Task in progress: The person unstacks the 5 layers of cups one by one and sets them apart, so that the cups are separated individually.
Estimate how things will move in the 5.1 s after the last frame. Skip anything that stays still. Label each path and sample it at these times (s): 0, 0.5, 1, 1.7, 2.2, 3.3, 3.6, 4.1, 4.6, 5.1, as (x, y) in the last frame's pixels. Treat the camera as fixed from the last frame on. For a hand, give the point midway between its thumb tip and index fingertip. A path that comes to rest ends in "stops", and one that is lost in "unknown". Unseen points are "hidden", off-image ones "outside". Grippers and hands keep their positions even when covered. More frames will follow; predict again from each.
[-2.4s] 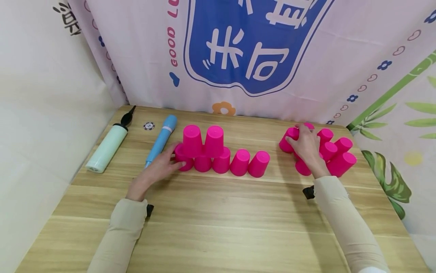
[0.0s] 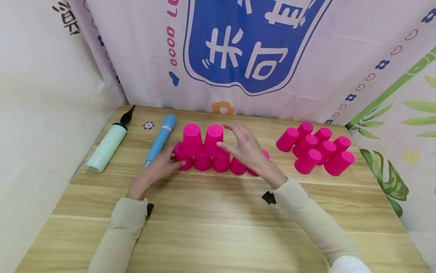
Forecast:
pink plastic cup: (214, 140) (214, 140) (271, 137) (329, 155) (340, 164) (328, 171) (343, 173) stops
pink plastic cup: (192, 140) (192, 140) (192, 140) (192, 140) (192, 140) (192, 140) (192, 140) (192, 140) (200, 138) (290, 128)
right hand: (214, 134) (209, 134) (270, 132) (327, 150) (342, 157) (330, 158) (289, 133) (184, 130) (192, 129) (284, 119)

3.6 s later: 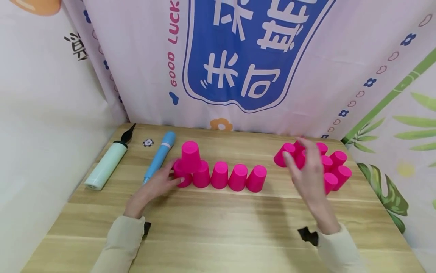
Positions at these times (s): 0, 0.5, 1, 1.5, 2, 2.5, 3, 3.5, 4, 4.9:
pink plastic cup: (191, 156) (191, 156) (198, 153) (283, 143) (287, 166) (285, 169) (286, 170) (293, 170) stops
pink plastic cup: (256, 179) (256, 179) (256, 179) (256, 179) (256, 179) (256, 179) (256, 179) (256, 179) (258, 180) (293, 185)
right hand: (283, 147) (183, 146) (190, 144) (277, 134) (283, 156) (281, 160) (282, 160) (265, 153) (249, 170) (288, 176)

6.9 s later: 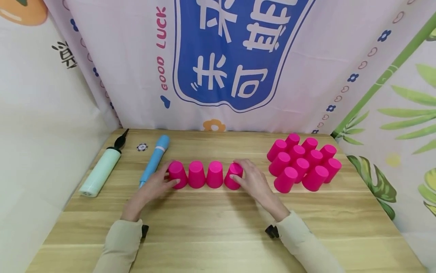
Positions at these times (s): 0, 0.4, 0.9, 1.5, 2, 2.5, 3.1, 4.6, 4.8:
pink plastic cup: (234, 176) (275, 167) (319, 177) (306, 185) stops
pink plastic cup: (215, 174) (215, 174) (215, 174) (215, 174) (215, 174) (215, 174) (215, 175) (306, 164) (346, 168)
right hand: (228, 168) (271, 161) (315, 170) (303, 177) (301, 178) (282, 164) (208, 167) (301, 160) (341, 162)

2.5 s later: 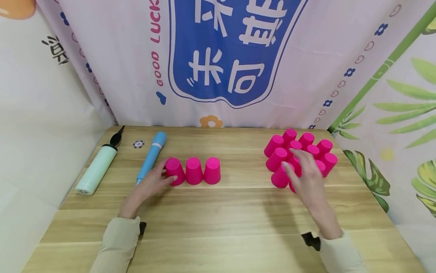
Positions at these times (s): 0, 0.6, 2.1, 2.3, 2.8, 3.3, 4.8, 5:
pink plastic cup: (212, 171) (212, 171) (303, 160) (342, 163) (331, 183) (325, 186) stops
right hand: (278, 160) (205, 164) (297, 156) (337, 157) (330, 174) (324, 177) (184, 164) (185, 165)

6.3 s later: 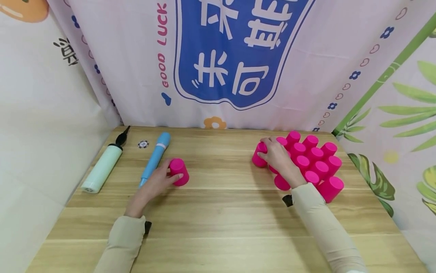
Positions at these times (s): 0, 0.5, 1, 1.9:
pink plastic cup: (178, 172) (178, 171) (196, 171) (262, 175)
left hand: (173, 168) (174, 167) (192, 166) (258, 170)

